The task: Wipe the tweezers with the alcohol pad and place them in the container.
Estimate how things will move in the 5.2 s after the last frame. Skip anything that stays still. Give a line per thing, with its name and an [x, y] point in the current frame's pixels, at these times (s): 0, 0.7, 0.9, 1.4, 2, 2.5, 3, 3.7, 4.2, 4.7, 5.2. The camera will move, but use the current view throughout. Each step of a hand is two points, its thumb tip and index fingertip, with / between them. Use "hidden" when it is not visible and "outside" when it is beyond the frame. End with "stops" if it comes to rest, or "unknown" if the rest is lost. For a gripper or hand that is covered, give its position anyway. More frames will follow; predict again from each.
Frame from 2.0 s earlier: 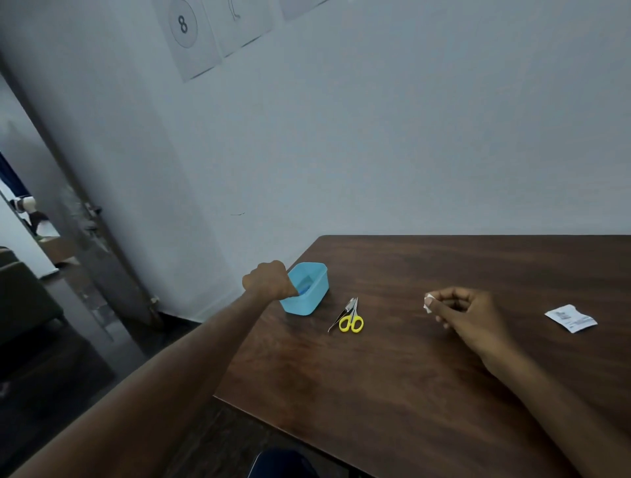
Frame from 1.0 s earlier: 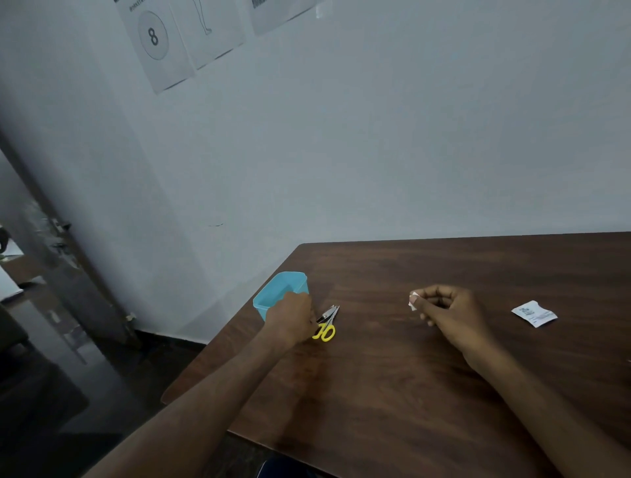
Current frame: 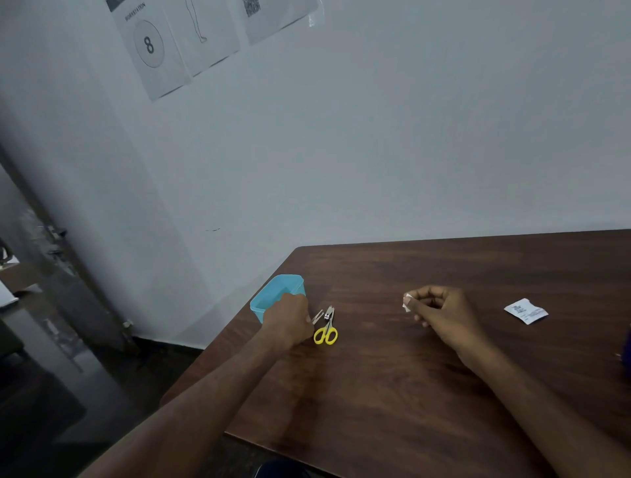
white alcohol pad: [406, 302] [426, 288] [434, 285] [445, 282] [435, 287] [440, 289] [434, 286] [432, 281] [432, 280] [430, 278] [441, 269]
metal tweezers: [317, 317] [402, 294] [420, 282] [431, 283] [428, 275] [422, 272] [426, 280] hidden hidden hidden [443, 296]
left hand: [304, 318]/[302, 319] [398, 299]/[399, 301] [418, 287]/[418, 287] [430, 286]/[430, 287] [427, 284]/[429, 286] [419, 277]/[422, 277] [420, 276]/[422, 278] [430, 281]/[427, 284] [431, 279]/[426, 288] [431, 278]/[425, 284] [431, 284]/[429, 284]
right hand: [406, 299]/[406, 300] [427, 289]/[427, 278] [438, 286]/[434, 280] [442, 286]/[445, 275] [433, 287]/[433, 283] [436, 288]/[434, 289] [431, 284]/[434, 291] [427, 278]/[435, 293] [427, 276]/[436, 295] [429, 278]/[436, 294] [442, 273]/[444, 274]

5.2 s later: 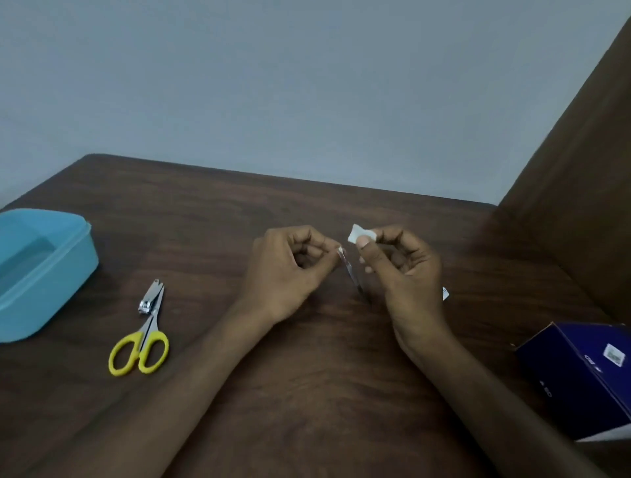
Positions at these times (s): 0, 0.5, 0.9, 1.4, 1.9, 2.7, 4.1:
white alcohol pad: [361, 235] [350, 258] [344, 262] [345, 255] [346, 247] [354, 250] [373, 238]
metal tweezers: [353, 274] [326, 242] [321, 240] [329, 244] [356, 281] [355, 272] [360, 260]
left hand: [337, 253]/[336, 255] [311, 224]/[310, 225] [306, 222]/[307, 224] [316, 232]/[317, 232] [343, 249]/[339, 255] [336, 249]/[341, 247] [356, 273]/[351, 284]
right hand: [360, 240]/[366, 244] [344, 263]/[356, 269] [342, 265]/[346, 268] [344, 258]/[340, 261] [349, 252]/[348, 263] [353, 252]/[355, 254] [365, 245]/[369, 241]

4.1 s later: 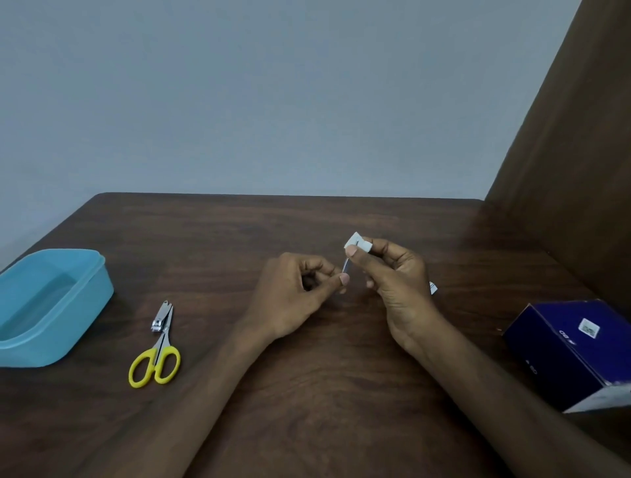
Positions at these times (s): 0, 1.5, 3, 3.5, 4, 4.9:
white alcohol pad: [357, 242] [356, 259] [355, 257] [349, 257] [362, 246] [342, 263]
metal tweezers: [346, 263] [355, 264] [356, 252] stops
left hand: [344, 276]/[340, 287] [338, 275]/[337, 272] [333, 269]/[334, 265] [328, 265]/[333, 257] [330, 264]/[331, 259] [334, 268]/[337, 256]
right hand: [350, 249]/[354, 246] [355, 231]/[358, 259] [354, 262]/[360, 259] [345, 264]/[359, 253] [357, 253]/[377, 242] [337, 268]/[362, 250]

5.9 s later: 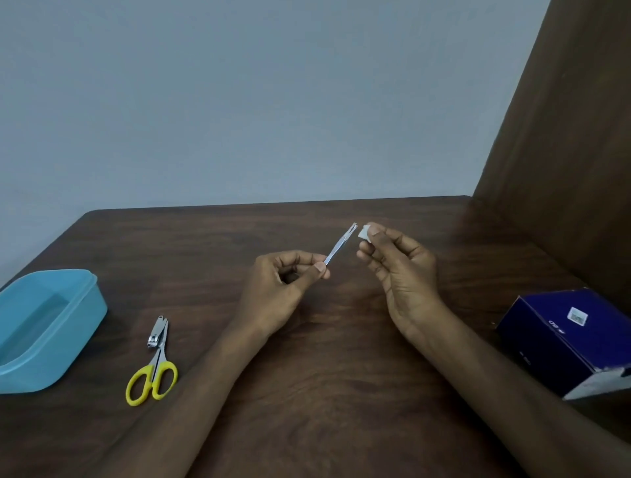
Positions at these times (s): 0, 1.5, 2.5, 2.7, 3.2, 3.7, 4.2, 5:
white alcohol pad: [365, 233] [346, 240] hidden hidden [331, 278] [328, 291] [333, 274] [329, 276]
metal tweezers: [340, 244] [342, 245] [335, 283] [336, 283] [333, 279] [325, 286] [339, 280] [328, 273]
left hand: [319, 264]/[324, 263] [324, 268]/[330, 267] [326, 260]/[328, 251] [324, 260]/[323, 255] [319, 260]/[321, 258] [318, 260]/[322, 252] [324, 265]/[315, 243] [315, 257]/[310, 253]
right hand: [369, 233]/[368, 231] [346, 248]/[344, 248] [336, 260]/[338, 266] [330, 263]/[334, 270] [335, 272]/[332, 278] [332, 290]/[333, 294] [331, 268]/[340, 279] [331, 278]/[336, 278]

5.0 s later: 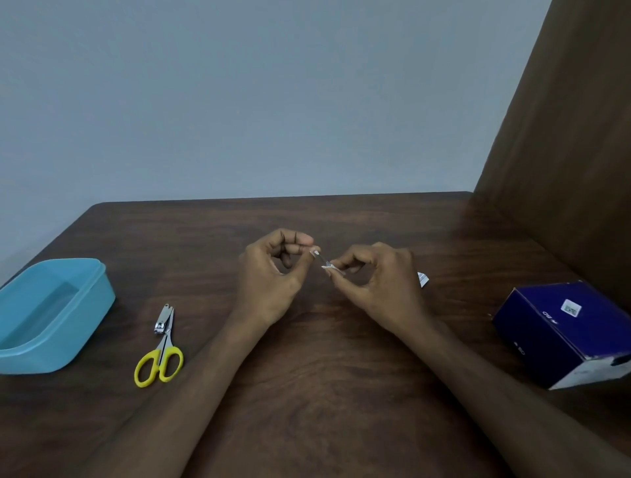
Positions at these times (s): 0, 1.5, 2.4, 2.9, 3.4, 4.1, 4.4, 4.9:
white alcohol pad: [329, 267] [324, 275] [346, 238] [364, 229] [350, 240] [311, 287] [286, 312] [304, 294]
metal tweezers: [328, 264] [306, 252] [344, 243] [352, 249] [330, 234] [211, 279] [17, 302] hidden
left hand: [316, 249]/[311, 245] [288, 232]/[286, 227] [333, 255]/[336, 248] [338, 272]/[337, 275] [317, 257]/[312, 257] [191, 307]/[184, 306] outside [29, 312]/outside
right hand: [331, 269]/[336, 269] [328, 270]/[325, 277] [346, 238]/[351, 230] [362, 231]/[377, 226] [352, 237]/[355, 236] [305, 283]/[311, 282] [283, 309]/[288, 308] [298, 296]/[303, 294]

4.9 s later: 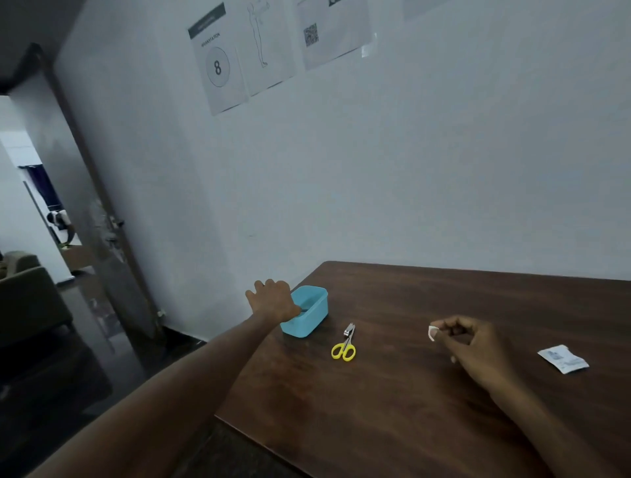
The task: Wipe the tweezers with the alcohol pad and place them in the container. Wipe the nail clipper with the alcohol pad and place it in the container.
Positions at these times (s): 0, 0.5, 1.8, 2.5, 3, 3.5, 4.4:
white alcohol pad: [433, 332] [431, 336] [438, 329] [461, 318] [476, 311] [476, 312] [484, 316]
silver nail clipper: [349, 329] [349, 329] [369, 314] [427, 319] [474, 324] [471, 320] [470, 330]
left hand: [300, 307]/[283, 299] [308, 296]/[294, 296] [366, 315]/[360, 324] [467, 318]/[465, 318] [472, 325]/[467, 316] [465, 315]/[463, 316] [461, 312]/[458, 311]
right hand: [429, 332]/[432, 331] [427, 334]/[431, 333] [438, 327]/[440, 332] [476, 306]/[474, 320] [477, 313]/[474, 321] [478, 311]/[475, 319] [489, 317]/[486, 310]

